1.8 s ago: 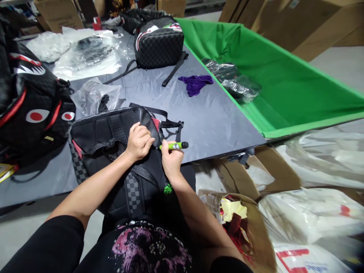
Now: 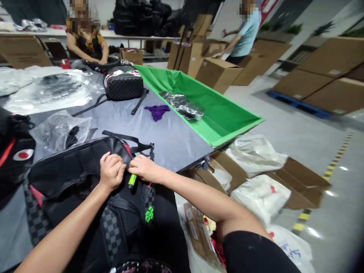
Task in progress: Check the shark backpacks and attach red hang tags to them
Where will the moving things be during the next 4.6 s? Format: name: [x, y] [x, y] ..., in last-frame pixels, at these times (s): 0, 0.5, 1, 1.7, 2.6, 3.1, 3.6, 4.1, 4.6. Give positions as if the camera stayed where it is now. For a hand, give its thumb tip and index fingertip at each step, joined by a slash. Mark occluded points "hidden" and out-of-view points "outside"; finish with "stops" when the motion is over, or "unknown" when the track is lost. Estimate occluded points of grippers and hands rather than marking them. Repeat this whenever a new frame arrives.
black checkered shark backpack: [91, 205] [91, 202] [89, 201] [92, 205] [92, 206] [96, 207] [53, 256] outside [80, 258]
green pen-shaped tool: [133, 180] [126, 174] [125, 173] [124, 176] [150, 168] [146, 169] [138, 232] [99, 231] [84, 246]
left hand: [124, 165]/[124, 169] [121, 163]/[123, 165] [106, 145]/[103, 142] [110, 147]/[104, 143] [127, 161]/[121, 166] [131, 161]/[122, 163] [78, 201]/[61, 203] [45, 230]/[45, 212] [78, 200]/[68, 171]
right hand: [131, 172]/[131, 173] [130, 169]/[130, 169] [126, 167]/[126, 166] [123, 166]/[126, 166] [139, 168]/[139, 171] [134, 169]/[135, 171] [114, 214]/[111, 205] [89, 219]/[67, 229] [79, 246]/[64, 242]

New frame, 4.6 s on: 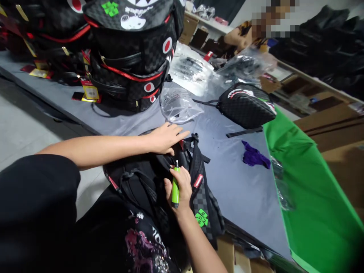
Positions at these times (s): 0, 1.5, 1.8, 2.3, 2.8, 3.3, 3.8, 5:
green pen-shaped tool: [176, 187] [184, 163] [180, 161] stops
left hand: [173, 154]/[188, 134] [172, 148]/[184, 133] [172, 148]/[183, 133] [172, 149]/[183, 134] [172, 148]/[184, 134] [171, 147]/[182, 135] stops
right hand: [167, 181]/[170, 171] [178, 162]/[173, 157] [177, 162]/[171, 157] [176, 162]/[172, 157] [174, 157]/[174, 158] stops

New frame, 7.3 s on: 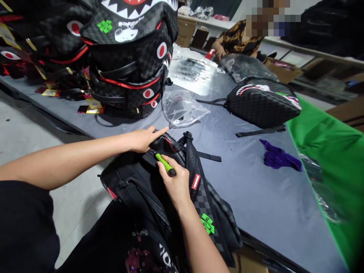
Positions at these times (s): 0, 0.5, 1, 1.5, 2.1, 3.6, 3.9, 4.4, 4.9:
black checkered shark backpack: [162, 193] [161, 192] [159, 191] [159, 188] [160, 189] [156, 190] [156, 187] stops

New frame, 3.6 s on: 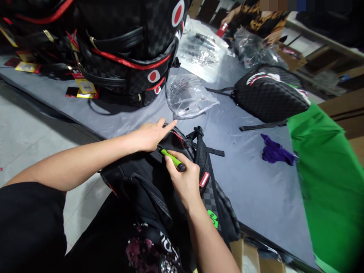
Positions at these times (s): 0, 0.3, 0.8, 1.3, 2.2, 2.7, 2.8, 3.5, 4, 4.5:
black checkered shark backpack: [162, 190] [161, 187] [162, 185] [163, 186] [159, 187] [161, 171] [163, 170] [167, 176] [163, 180] [164, 185]
green pen-shaped tool: [173, 159] [168, 158] [169, 159] [170, 159] [189, 154] hidden hidden hidden hidden [216, 138]
clear plastic bag of tags: [190, 96] [190, 96] [190, 96] [190, 96] [190, 96] [191, 93] [190, 95] [194, 111] [194, 111] [191, 113]
right hand: [166, 156]/[163, 151] [164, 157]/[162, 150] [164, 158]/[161, 151] [163, 157]/[160, 149] [184, 148]/[179, 144] [195, 119]/[191, 113] [193, 123]/[189, 119] [191, 125]/[188, 121] [194, 135]/[191, 133] [212, 138]/[209, 140]

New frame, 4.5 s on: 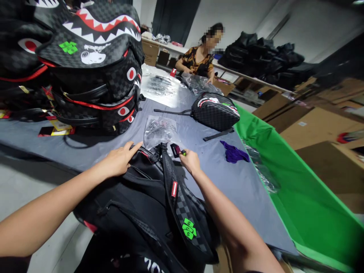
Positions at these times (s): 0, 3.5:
black checkered shark backpack: [145, 209] [269, 169]
green pen-shaped tool: [184, 153] [234, 235]
red and black hang tag: [176, 150] [332, 142]
left hand: [127, 163]/[142, 143] [277, 213]/[307, 205]
right hand: [181, 154]/[179, 156] [229, 209]/[224, 202]

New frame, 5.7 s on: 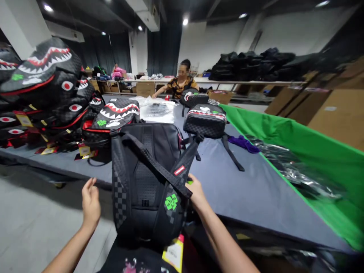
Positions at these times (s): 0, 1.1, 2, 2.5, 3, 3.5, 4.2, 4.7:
black checkered shark backpack: [149, 182] [155, 184] [160, 170] [157, 162] stops
green pen-shaped tool: [190, 182] [175, 189] [197, 183] [198, 178] [197, 177] [196, 175] [195, 173] [194, 171]
left hand: [97, 188]/[97, 181] [176, 164]/[179, 163] [182, 169]/[176, 167] [178, 172]/[174, 173] stops
right hand: [178, 179]/[179, 177] [176, 199]/[169, 182] [187, 177]/[188, 176] [191, 169]/[187, 174] [188, 169]/[186, 174] [187, 167]/[185, 173] stops

